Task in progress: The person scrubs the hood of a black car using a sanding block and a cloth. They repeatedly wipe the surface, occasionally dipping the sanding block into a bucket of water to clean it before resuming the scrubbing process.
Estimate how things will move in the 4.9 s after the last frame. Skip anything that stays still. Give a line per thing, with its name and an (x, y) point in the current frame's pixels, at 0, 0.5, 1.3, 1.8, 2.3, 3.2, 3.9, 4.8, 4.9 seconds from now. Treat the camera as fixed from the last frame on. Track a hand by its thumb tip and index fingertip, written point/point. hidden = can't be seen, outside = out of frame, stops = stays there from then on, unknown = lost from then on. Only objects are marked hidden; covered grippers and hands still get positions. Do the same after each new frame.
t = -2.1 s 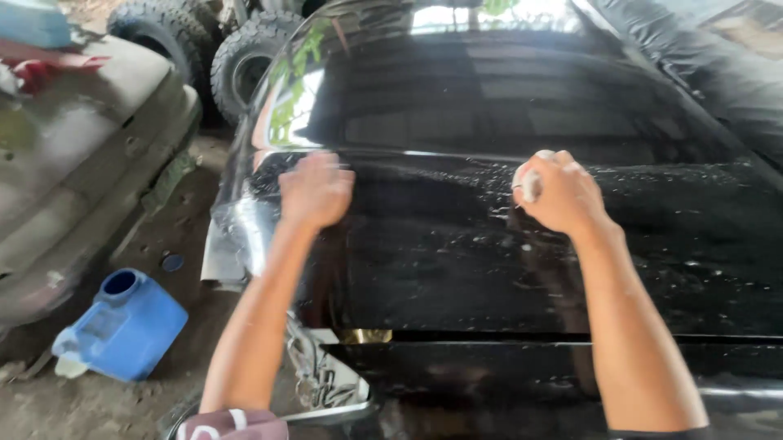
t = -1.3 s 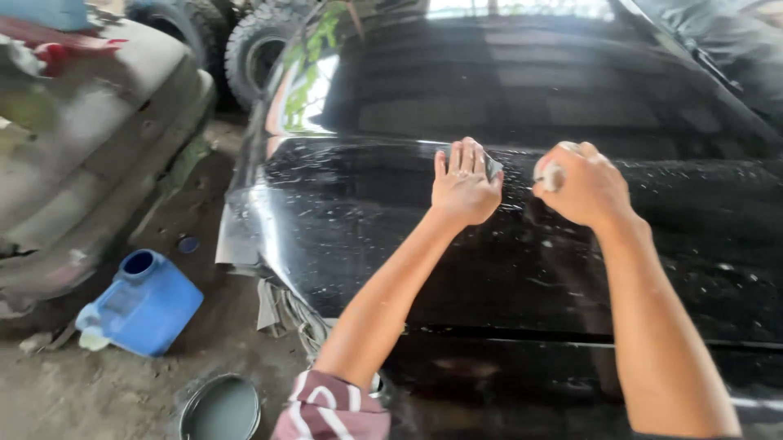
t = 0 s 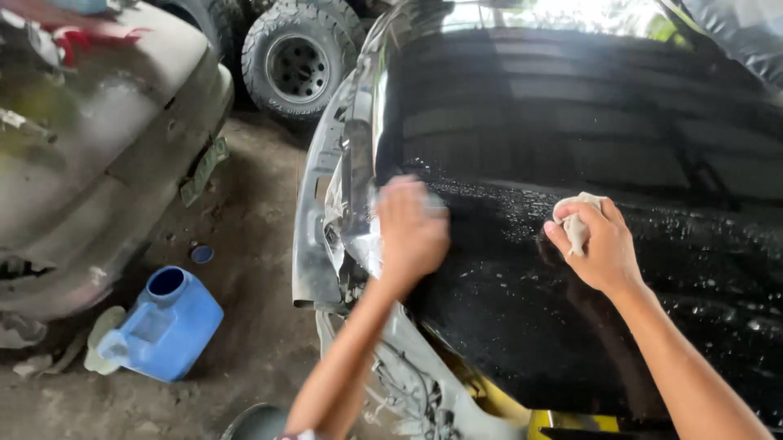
off-white cloth: (576, 225) (557, 225) (503, 198) (505, 190) (378, 132) (350, 148) (430, 159) (414, 118) (414, 116)
gray sanding block: (426, 204) (431, 197) (349, 191) (348, 190) (402, 112) (409, 164) hidden (447, 154) (389, 161)
left hand: (444, 208)/(428, 189) (459, 211)/(443, 185) (359, 216)/(364, 175) (361, 208)/(357, 172) (386, 108)/(415, 120) (359, 144)/(375, 136) (427, 158)/(436, 154) (407, 133)/(420, 116) (408, 131)/(421, 114)
right hand: (550, 219)/(561, 207) (532, 230)/(547, 216) (489, 200)/(495, 193) (491, 193)/(497, 180) (388, 119)/(411, 104) (388, 182)/(418, 163) (393, 157)/(419, 159) (415, 159)/(451, 153) (377, 162)/(409, 151)

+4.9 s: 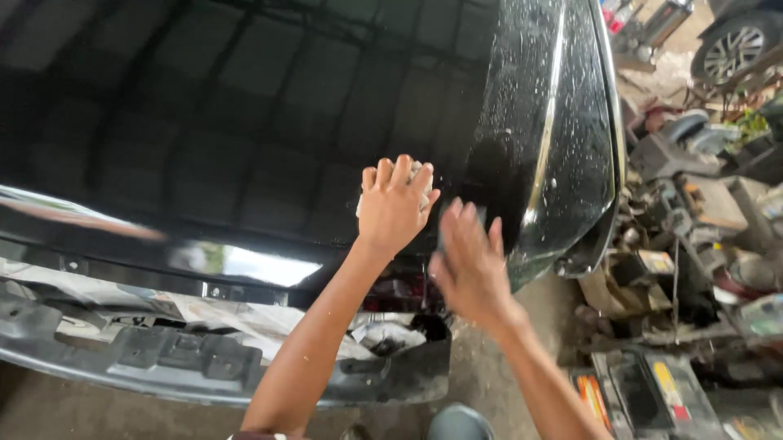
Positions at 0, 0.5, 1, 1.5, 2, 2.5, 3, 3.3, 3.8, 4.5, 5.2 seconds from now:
off-white cloth: (414, 178) (412, 183) (418, 190) (409, 196) (412, 197) (402, 211) (405, 212) (407, 212) (408, 210) (405, 208) (404, 205)
gray sanding block: (459, 231) (442, 289) (488, 227) (469, 243) (434, 318) (453, 258) (458, 241) (468, 247) (493, 253) (503, 254) (422, 290)
left hand: (436, 194)/(428, 169) (441, 201)/(428, 169) (436, 206)/(430, 190) (428, 206)/(422, 190) (435, 212)/(422, 191) (413, 237)/(413, 210) (415, 232)/(415, 210) (418, 231)/(418, 209) (420, 229)/(420, 205) stops
right hand: (442, 247)/(457, 204) (437, 305)/(439, 264) (458, 262)/(479, 223) (439, 271)/(462, 231) (414, 313)/(440, 275) (423, 261)/(455, 233) (421, 260)/(455, 232) (435, 262)/(467, 234) (461, 269)/(495, 242) (477, 267)/(502, 239) (396, 301)/(434, 266)

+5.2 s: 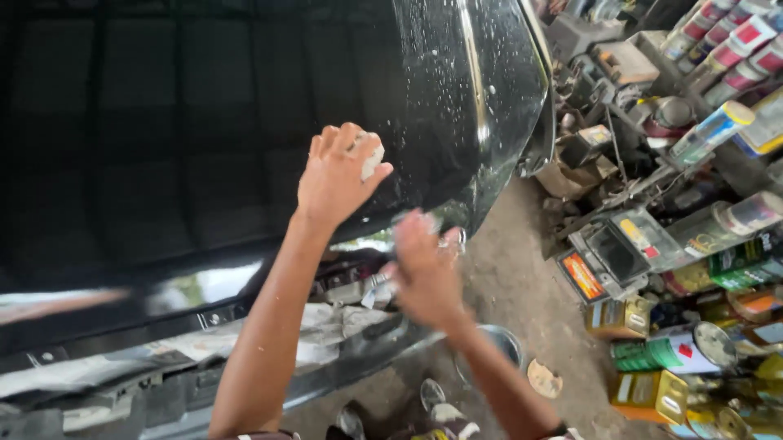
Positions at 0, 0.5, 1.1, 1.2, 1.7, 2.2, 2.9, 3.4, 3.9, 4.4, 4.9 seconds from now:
off-white cloth: (368, 155) (375, 162) (395, 159) (395, 162) (394, 152) (389, 156) (436, 93) (449, 85) (456, 80) (455, 92) (430, 112)
gray sanding block: (416, 232) (461, 162) (481, 64) (478, 118) (453, 155) (442, 150) outside (494, 3) (485, 22) (494, 12) outside
left hand: (388, 171)/(379, 148) (391, 173)/(382, 152) (414, 162)/(400, 147) (412, 160)/(399, 146) (413, 154)/(402, 140) (412, 157)/(398, 142) (446, 83)/(437, 83) (450, 69)/(442, 75) (457, 64)/(450, 73) (453, 78)/(447, 85) (402, 67)/(400, 74)
right hand: (396, 253)/(418, 206) (442, 186)/(453, 141) (467, 92)/(471, 55) (469, 150)/(470, 101) (459, 169)/(449, 128) (450, 159)/(434, 123) (486, 18)/outside (507, 21)/outside (495, 33)/(476, 6) (500, 20)/outside outside

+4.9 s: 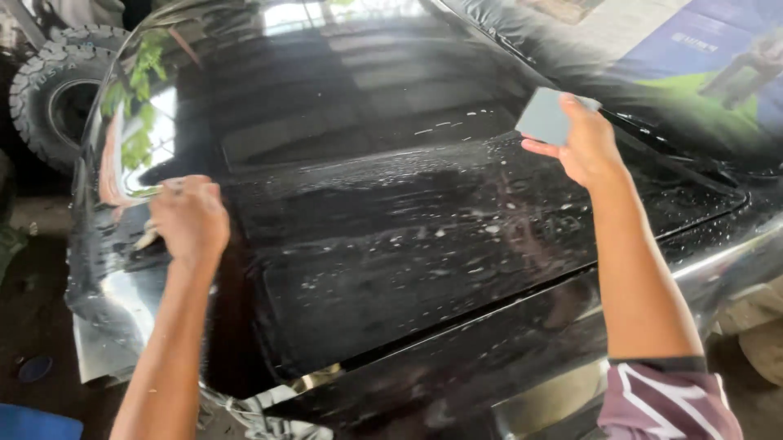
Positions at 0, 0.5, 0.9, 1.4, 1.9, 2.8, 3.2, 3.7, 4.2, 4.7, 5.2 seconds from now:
off-white cloth: (159, 218) (533, 133) (324, 126) (321, 126) (303, 117) (321, 148) (309, 147) (303, 142) (303, 193) (303, 251) (303, 318)
gray sanding block: (551, 119) (657, 120) (484, 172) (537, 162) (516, 116) (559, 100) (693, 119) (681, 123) outside (673, 178) (452, 335)
left hand: (225, 189)/(219, 191) (582, 142)/(580, 126) (356, 144)/(350, 144) (349, 139)/(343, 135) (333, 124)/(325, 126) (333, 138)/(322, 141) (338, 146)/(327, 150) (331, 144)/(319, 143) (306, 151)/(299, 147) (341, 201)/(342, 197) (317, 299)/(312, 295)
right hand: (559, 102)/(545, 109) (651, 116)/(648, 94) (492, 198)/(496, 165) (547, 173)/(550, 145) (529, 138)/(526, 112) (571, 111)/(562, 85) (688, 128)/(680, 102) (675, 133)/(668, 105) outside/(775, 145) (682, 198)/(669, 173) (490, 354)/(459, 316)

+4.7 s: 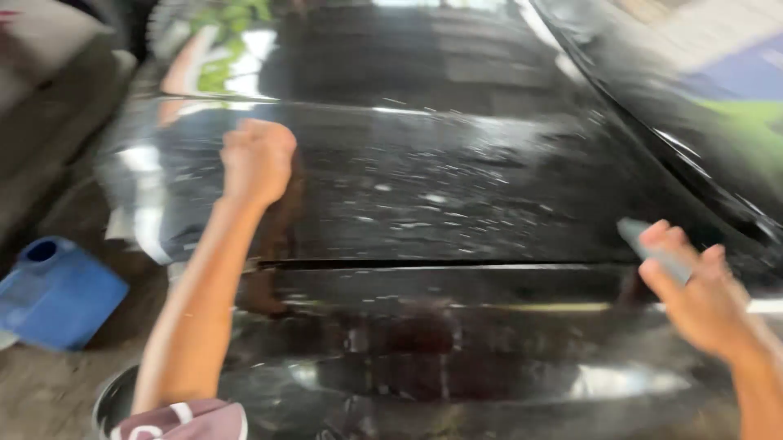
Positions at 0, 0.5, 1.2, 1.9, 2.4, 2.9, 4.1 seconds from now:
off-white cloth: (235, 171) (206, 218) (210, 230) (181, 261) (161, 283) (152, 281) (109, 259)
gray sanding block: (655, 248) (300, 280) (269, 275) (527, 253) (232, 239) (192, 236) (213, 238)
left hand: (283, 144)/(289, 143) (222, 208)/(220, 203) (227, 226)/(222, 219) (189, 233)/(179, 226) (174, 277)/(166, 266) (160, 273)/(159, 264) (115, 258)/(123, 254)
right hand: (654, 273)/(655, 241) (322, 311)/(317, 269) (285, 305)/(292, 265) (520, 281)/(538, 238) (224, 264)/(235, 222) (192, 273)/(197, 227) (191, 258)/(214, 234)

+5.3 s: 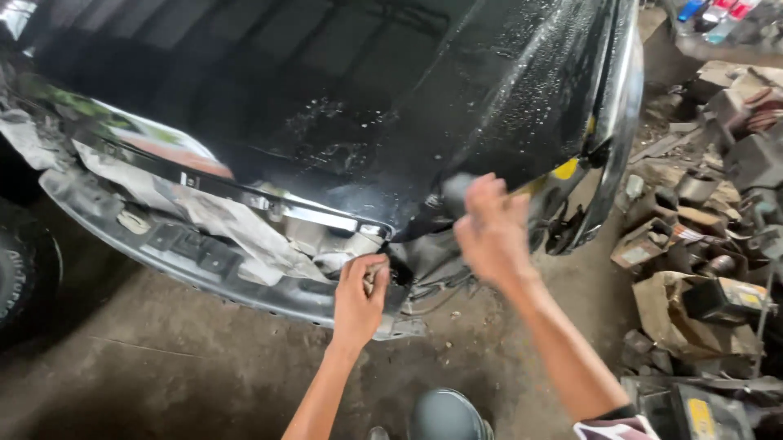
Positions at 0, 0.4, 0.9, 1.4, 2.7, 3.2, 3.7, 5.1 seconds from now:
off-white cloth: (372, 276) (366, 298) (400, 388) (425, 406) (441, 423) (446, 438) outside (208, 302)
gray sanding block: (464, 194) (441, 223) (447, 374) (462, 411) hidden hidden hidden (464, 358)
left hand: (383, 270)/(379, 259) (369, 275)/(368, 267) (405, 368)/(401, 360) (432, 405)/(425, 399) (451, 422)/(449, 425) unknown
right hand: (461, 220)/(481, 179) (438, 242)/(446, 226) (450, 380)/(445, 381) (457, 411)/(454, 408) (451, 413)/(443, 420) (456, 420)/(445, 426) (467, 434)/(458, 435) (454, 379)/(479, 362)

